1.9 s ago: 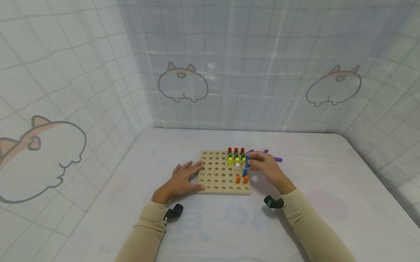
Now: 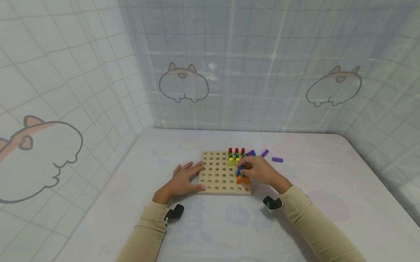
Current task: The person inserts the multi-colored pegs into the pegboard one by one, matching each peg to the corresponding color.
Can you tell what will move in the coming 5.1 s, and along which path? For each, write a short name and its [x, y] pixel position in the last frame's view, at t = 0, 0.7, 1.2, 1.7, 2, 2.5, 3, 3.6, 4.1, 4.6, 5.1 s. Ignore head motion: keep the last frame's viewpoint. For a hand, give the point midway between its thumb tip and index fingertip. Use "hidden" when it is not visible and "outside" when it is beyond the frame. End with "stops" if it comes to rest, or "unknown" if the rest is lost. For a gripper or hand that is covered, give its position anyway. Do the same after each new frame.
purple peg: [278, 159] [278, 159] [278, 159] [278, 159] [278, 159] [278, 159] [278, 159] [276, 158] [271, 157] [269, 164] [260, 169]
right hand: [234, 172] [232, 171] [234, 171] [248, 157] [261, 152] [276, 151] [278, 155] [274, 160] [268, 158] [265, 162] [255, 168]

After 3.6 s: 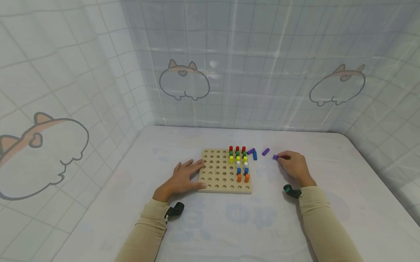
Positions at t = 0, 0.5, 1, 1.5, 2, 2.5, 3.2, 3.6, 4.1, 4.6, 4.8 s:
purple peg: [276, 157] [272, 156] [269, 163] [260, 168] [254, 176] [251, 181] [249, 184] stops
right hand: [275, 159] [269, 157] [265, 160] [256, 167] [249, 175] [246, 182] [244, 184] stops

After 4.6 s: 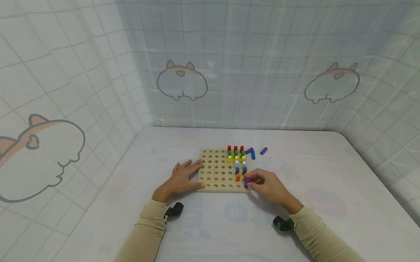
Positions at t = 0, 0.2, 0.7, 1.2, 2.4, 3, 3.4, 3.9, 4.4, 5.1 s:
right hand: [242, 183] [242, 184] [247, 179] [258, 162] [249, 153] [248, 154] [248, 152] [247, 153] [249, 152] [243, 153]

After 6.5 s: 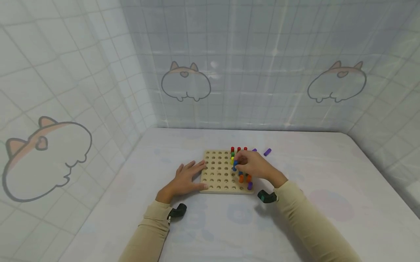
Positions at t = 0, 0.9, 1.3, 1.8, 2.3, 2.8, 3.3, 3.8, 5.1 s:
right hand: [229, 167] [228, 170] [228, 170] [229, 170] [248, 154] [268, 147] [267, 149] [263, 150] [264, 151]

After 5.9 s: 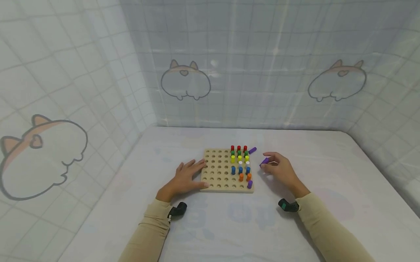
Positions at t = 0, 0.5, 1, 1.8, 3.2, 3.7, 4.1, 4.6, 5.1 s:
purple peg: [265, 162] [260, 167] [256, 170] [248, 179] [243, 184] stops
right hand: [258, 161] [253, 167] [249, 170] [240, 181] [236, 187] [245, 174] [255, 163] [255, 152] [251, 149]

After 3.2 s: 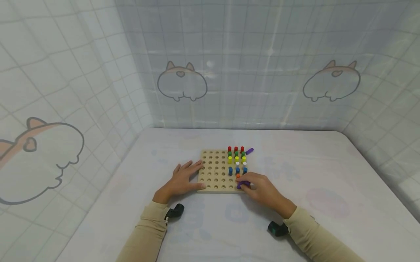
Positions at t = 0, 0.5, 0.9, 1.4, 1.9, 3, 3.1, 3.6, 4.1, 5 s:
purple peg: [249, 151] [249, 151] [249, 151] [249, 151] [250, 151] [251, 151] [251, 151] [256, 150] [262, 149] [255, 151]
right hand: [233, 187] [242, 174] [252, 163] [252, 152] [248, 149] [248, 152] [248, 152] [251, 149] [258, 147] [250, 149]

